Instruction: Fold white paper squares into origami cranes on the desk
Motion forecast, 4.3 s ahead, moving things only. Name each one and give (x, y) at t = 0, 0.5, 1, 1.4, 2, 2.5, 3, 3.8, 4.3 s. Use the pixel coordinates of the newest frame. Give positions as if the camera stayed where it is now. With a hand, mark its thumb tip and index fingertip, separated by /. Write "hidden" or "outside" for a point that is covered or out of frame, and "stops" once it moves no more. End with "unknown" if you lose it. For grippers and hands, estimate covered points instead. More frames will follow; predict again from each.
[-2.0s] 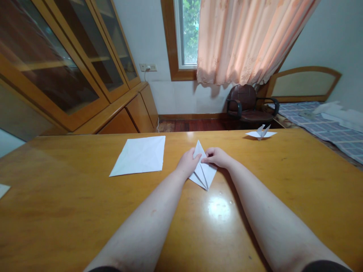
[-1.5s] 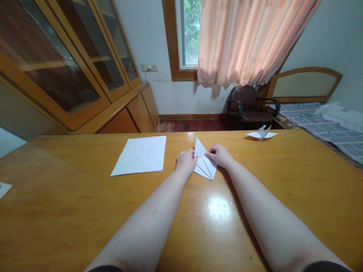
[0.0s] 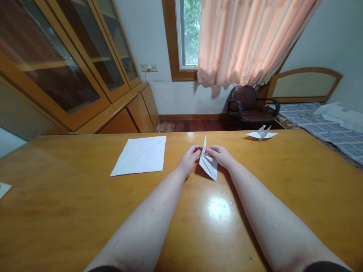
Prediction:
left hand: (200, 150)/(204, 149) (205, 160)/(210, 154) (200, 156)/(201, 149) (199, 156)/(200, 149) (197, 158)/(198, 151) (204, 162)/(204, 156) (212, 180)/(211, 158) (195, 158)/(201, 154) (202, 157)/(203, 155)

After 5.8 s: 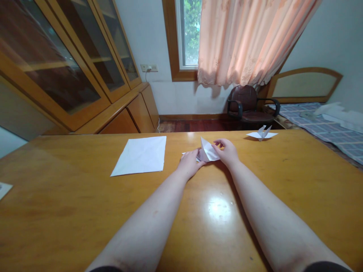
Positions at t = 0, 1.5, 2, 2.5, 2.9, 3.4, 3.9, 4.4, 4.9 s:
partly folded white origami paper: (206, 153) (199, 151) (198, 152) (199, 153) (199, 153) (200, 156) (204, 161) stops
left hand: (206, 163)/(202, 152) (197, 159)/(195, 154) (195, 157)/(193, 154) (193, 157)/(193, 154) (193, 157)/(192, 156) (195, 156)/(193, 156) (200, 159)/(198, 159) (200, 158)/(195, 157) (196, 158)/(197, 158)
right hand: (213, 146)/(213, 144) (206, 155)/(206, 154) (207, 156)/(205, 149) (205, 160)/(204, 150) (206, 157)/(205, 154) (206, 155)/(207, 155) (206, 155)/(209, 156) (204, 154)/(208, 157) (204, 156)/(206, 159)

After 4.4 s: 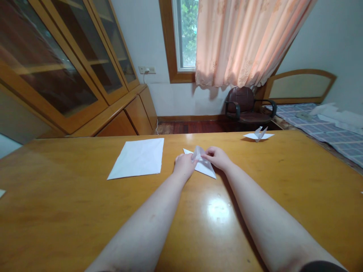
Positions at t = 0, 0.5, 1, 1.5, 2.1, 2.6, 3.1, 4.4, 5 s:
partly folded white origami paper: (201, 162) (200, 164) (200, 163) (196, 161) (194, 159) (196, 162) (200, 166) (203, 175) (203, 175)
left hand: (197, 160)/(193, 159) (194, 160)/(195, 160) (196, 159)/(195, 159) (192, 158)/(191, 157) (189, 157)/(186, 156) (193, 158)/(190, 157) (199, 159)/(198, 156) (206, 166)/(205, 167) (206, 167)/(206, 167)
right hand: (202, 156)/(206, 159) (202, 158)/(204, 161) (202, 161)/(203, 155) (200, 163)/(202, 150) (203, 169)/(200, 153) (201, 164)/(199, 152) unknown

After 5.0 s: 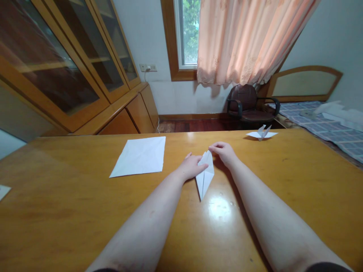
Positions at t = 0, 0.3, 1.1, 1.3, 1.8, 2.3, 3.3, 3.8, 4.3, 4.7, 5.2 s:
partly folded white origami paper: (205, 173) (205, 171) (199, 165) (199, 165) (203, 166) (204, 164) (201, 155) (201, 154) (200, 154) (200, 155) (200, 158)
left hand: (208, 165)/(208, 165) (208, 166)/(207, 164) (196, 158)/(193, 150) (193, 157)/(193, 150) (201, 159)/(203, 159) (202, 163)/(209, 157) (205, 164)/(201, 158) (200, 159)/(200, 160) (198, 157)/(199, 159) (199, 157)/(199, 159) (198, 157)/(196, 160)
right hand: (209, 148)/(210, 150) (211, 144)/(212, 148) (203, 160)/(200, 155) (202, 162)/(198, 154) (203, 157)/(199, 152) (207, 155)/(200, 153) (206, 153)/(205, 154) (207, 151)/(207, 152) (205, 153)/(205, 153) (205, 156)/(204, 157) (204, 159)/(206, 161)

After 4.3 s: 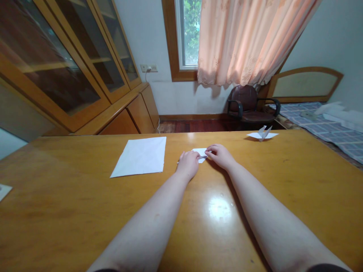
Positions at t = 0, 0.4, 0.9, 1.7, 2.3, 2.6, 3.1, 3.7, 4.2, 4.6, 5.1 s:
left hand: (198, 158)/(200, 160) (199, 157)/(200, 159) (199, 157)/(196, 161) (195, 159)/(192, 160) (198, 159)/(192, 158) (198, 160)/(193, 158) (198, 161)/(195, 160) (198, 161)/(193, 160) (192, 158)/(190, 152) (193, 157)/(192, 152) (196, 158)/(198, 158)
right hand: (206, 154)/(205, 154) (205, 156)/(205, 158) (205, 160)/(206, 162) (204, 161)/(207, 161) (204, 160)/(207, 161) (205, 160)/(206, 160) (209, 160)/(204, 163) (204, 160)/(206, 160) (205, 161)/(206, 160) (205, 160)/(203, 156) (206, 159)/(202, 154)

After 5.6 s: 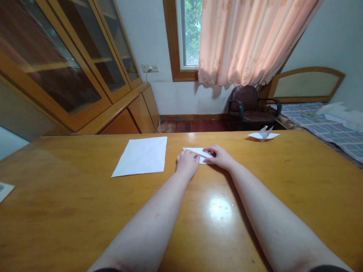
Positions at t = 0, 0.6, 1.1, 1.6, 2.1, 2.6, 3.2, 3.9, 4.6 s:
partly folded white origami paper: (201, 155) (204, 159) stops
right hand: (206, 159)/(204, 151) (208, 158)/(204, 156) (209, 159)/(203, 149) (208, 155)/(203, 154) (206, 158)/(203, 156) (206, 159)/(203, 152) (206, 167)/(203, 152) (207, 163)/(204, 155) (205, 159)/(205, 158)

